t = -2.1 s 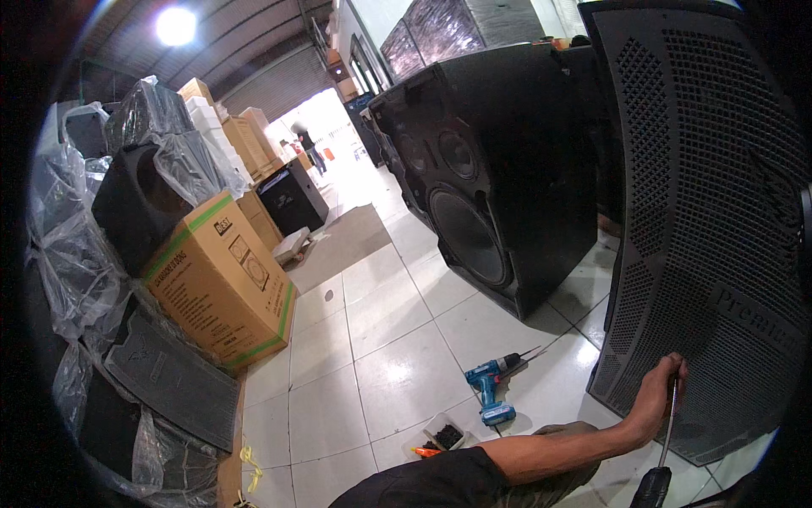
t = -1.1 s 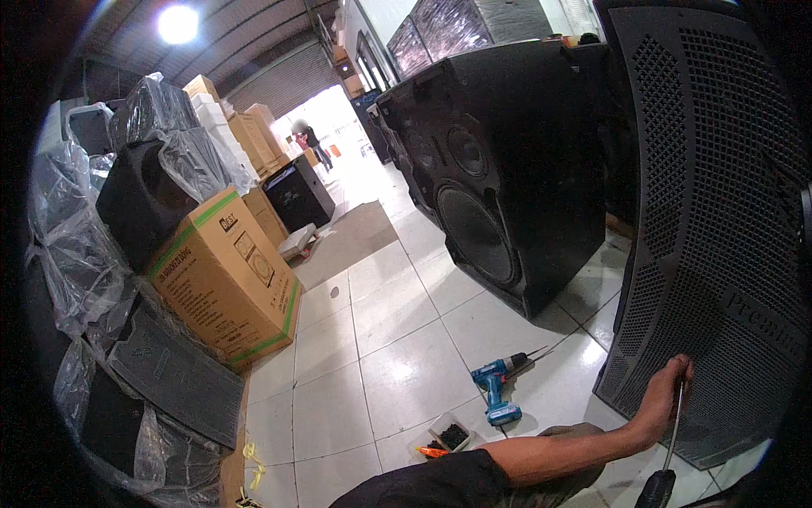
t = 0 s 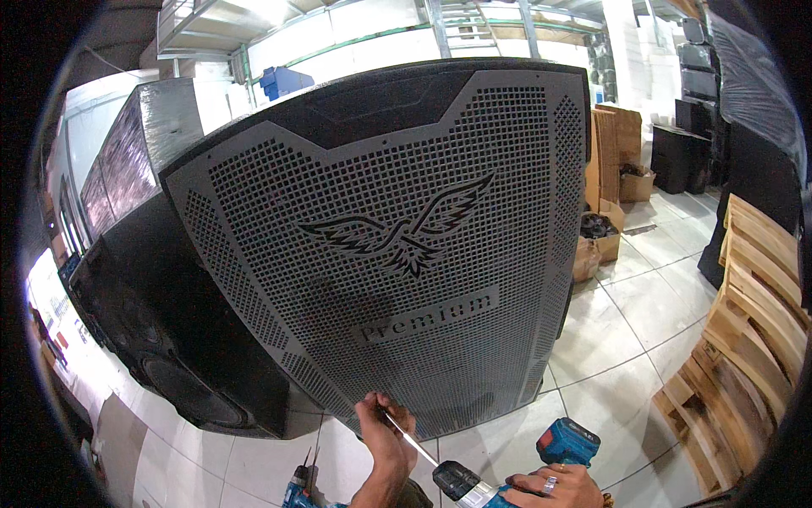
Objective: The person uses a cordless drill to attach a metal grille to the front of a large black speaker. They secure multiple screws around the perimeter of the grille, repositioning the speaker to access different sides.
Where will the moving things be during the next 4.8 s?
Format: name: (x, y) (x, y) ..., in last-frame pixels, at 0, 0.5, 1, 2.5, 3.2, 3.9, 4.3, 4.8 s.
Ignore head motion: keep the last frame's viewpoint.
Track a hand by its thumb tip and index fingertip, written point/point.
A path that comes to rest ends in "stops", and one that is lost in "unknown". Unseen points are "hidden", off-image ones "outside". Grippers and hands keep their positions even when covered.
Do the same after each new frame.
blue cordless drill with long silver bit: (505, 495) (507, 496) (508, 497) outside outside outside outside outside
left hand: (355, 396)/(377, 403) (354, 396)/(380, 403) (362, 396)/(383, 405) (384, 394)/(404, 400) (384, 395)/(403, 402) (386, 396)/(402, 403) (380, 396)/(400, 404) (346, 401)/(369, 413)
right hand: (526, 499)/(509, 490) (527, 500)/(511, 492) (528, 501)/(513, 493) (533, 503)/(538, 490) outside/(539, 493) outside/(541, 494) (533, 507)/(541, 496) (526, 505)/(514, 496)

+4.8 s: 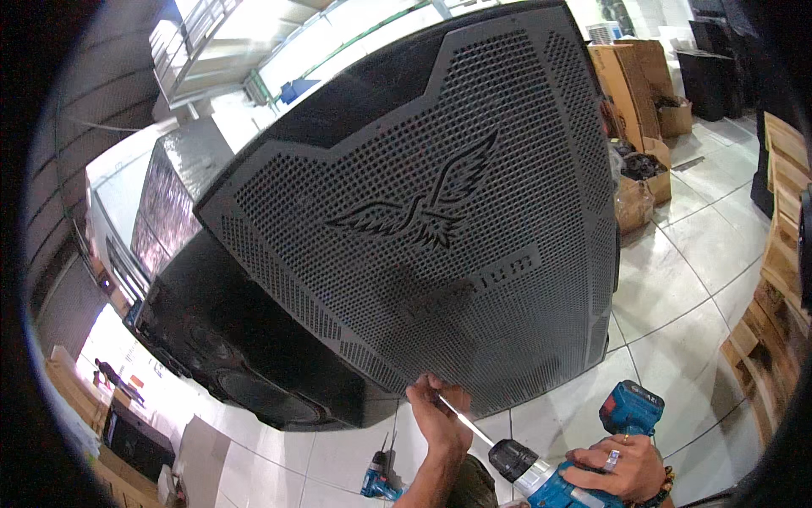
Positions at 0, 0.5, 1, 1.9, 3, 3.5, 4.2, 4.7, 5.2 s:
blue cordless drill with long silver bit: (561, 486) (571, 476) (574, 476) (578, 479) (578, 481) stops
left hand: (410, 379)/(432, 388) (431, 375)/(457, 382) (432, 372)/(459, 380) (440, 372)/(461, 380) (442, 373)/(460, 380) stops
right hand: (581, 478)/(568, 469) (598, 479)/(583, 468) (598, 479)/(584, 466) (602, 475)/(587, 465) (602, 475)/(588, 466) (602, 479)/(589, 467) stops

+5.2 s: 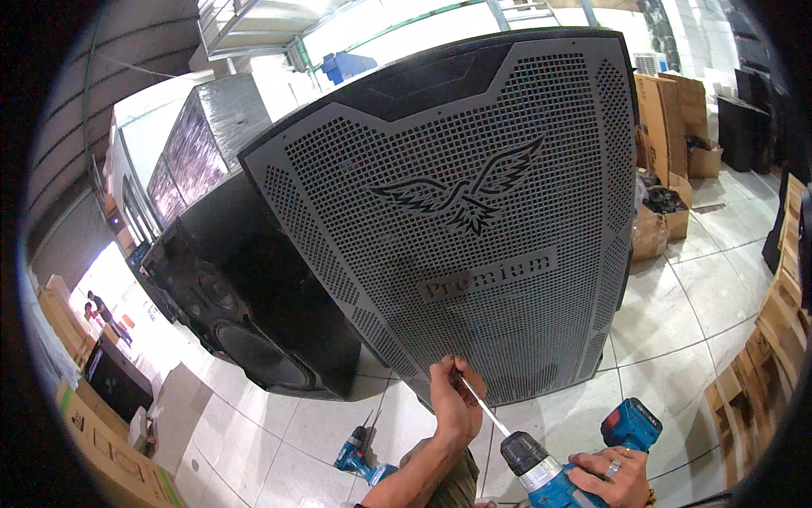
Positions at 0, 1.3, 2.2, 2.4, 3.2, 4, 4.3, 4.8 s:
blue cordless drill with long silver bit: (558, 485) (616, 460) stops
blue cordless drill with red-tipped bit: (355, 457) (355, 457) (355, 457) (351, 458) (343, 436) (355, 422) (355, 419) (352, 415)
left hand: (445, 358)/(458, 369) outside (360, 471)/(358, 480) (367, 453)/(368, 455) (369, 446)/(374, 450) (375, 432)/(382, 437) (375, 428)/(382, 434) (376, 421)/(378, 428)
right hand: (581, 481)/(573, 469) (635, 490)/(643, 483) (652, 431)/(659, 418) (579, 410)/(584, 397) (390, 416)/(390, 415) (403, 412)/(406, 409) (400, 408)/(406, 411) (402, 401)/(406, 407)

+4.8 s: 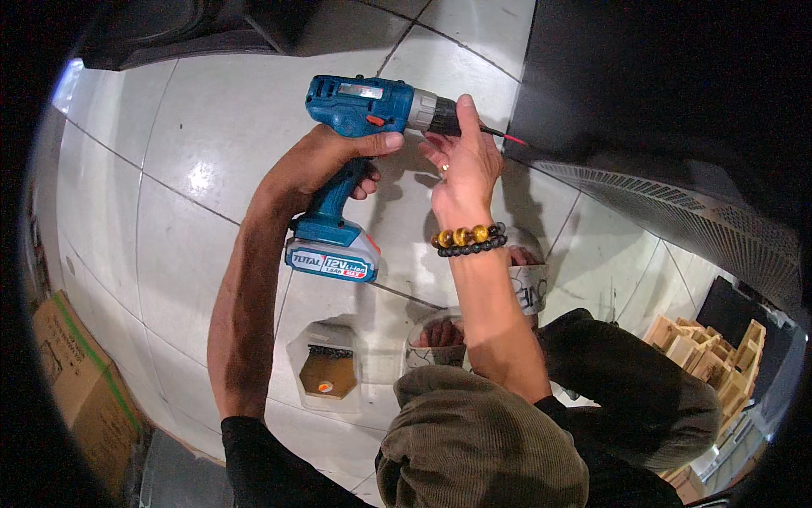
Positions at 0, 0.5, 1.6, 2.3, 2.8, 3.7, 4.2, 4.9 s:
blue cordless drill with red-tipped bit: (359, 127) (366, 125) (369, 110) (337, 115) outside hidden hidden hidden
left hand: (408, 146)/(389, 149) (404, 149)/(374, 156) (394, 132)/(369, 142) (381, 138)/(349, 139) (368, 86)/(314, 60) outside unknown
right hand: (471, 103)/(458, 112) (473, 104)/(458, 113) (472, 93)/(451, 108) (433, 85)/(411, 95) outside unknown

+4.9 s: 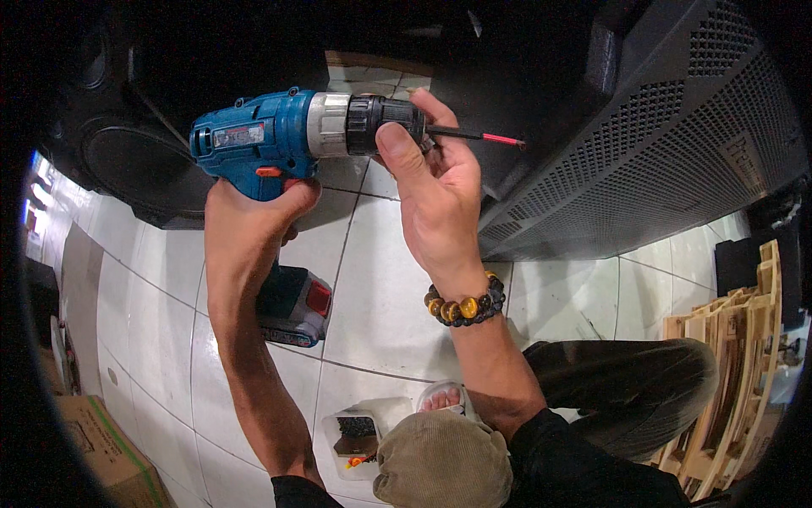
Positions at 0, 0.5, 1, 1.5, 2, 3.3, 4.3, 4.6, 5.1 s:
blue cordless drill with red-tipped bit: (269, 157) (277, 151) (276, 144) (211, 186) hidden hidden hidden hidden hidden
left hand: (318, 188)/(292, 183) (318, 181)/(298, 168) (335, 177)/(306, 156) (264, 198)/(249, 190) unknown
right hand: (398, 135)/(404, 94) (388, 126)/(396, 105) (394, 121)/(393, 100) (274, 149)/(313, 108) unknown

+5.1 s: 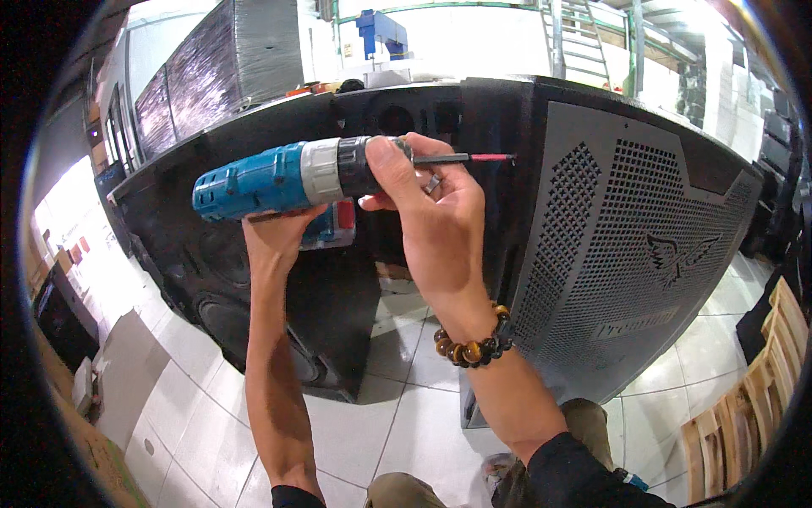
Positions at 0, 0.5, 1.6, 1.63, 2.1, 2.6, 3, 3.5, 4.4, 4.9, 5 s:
blue cordless drill with red-tipped bit: (275, 185) (283, 195) (280, 171) (278, 171) (279, 170) (281, 171) (279, 204) (331, 429) (763, 397) (770, 271) (765, 266)
left hand: (323, 197)/(300, 175) (323, 193)/(290, 158) (321, 201)/(303, 178) (320, 201)/(301, 178) (324, 195)/(299, 171) (326, 199)/(306, 175) (323, 221)/(301, 202) (364, 451)/(372, 421) (691, 329)/(707, 285) (757, 180)/(751, 172) (756, 195)/(745, 190)
right hand: (380, 147)/(386, 142) (304, 233)/(304, 174) (292, 223)/(293, 204) (291, 223)/(292, 204) (291, 218)/(296, 200) (285, 227)/(287, 192) (297, 241)/(298, 201) (401, 456)/(392, 429) (751, 398)/(757, 378) (764, 276)/(759, 263) (758, 271)/(754, 260)

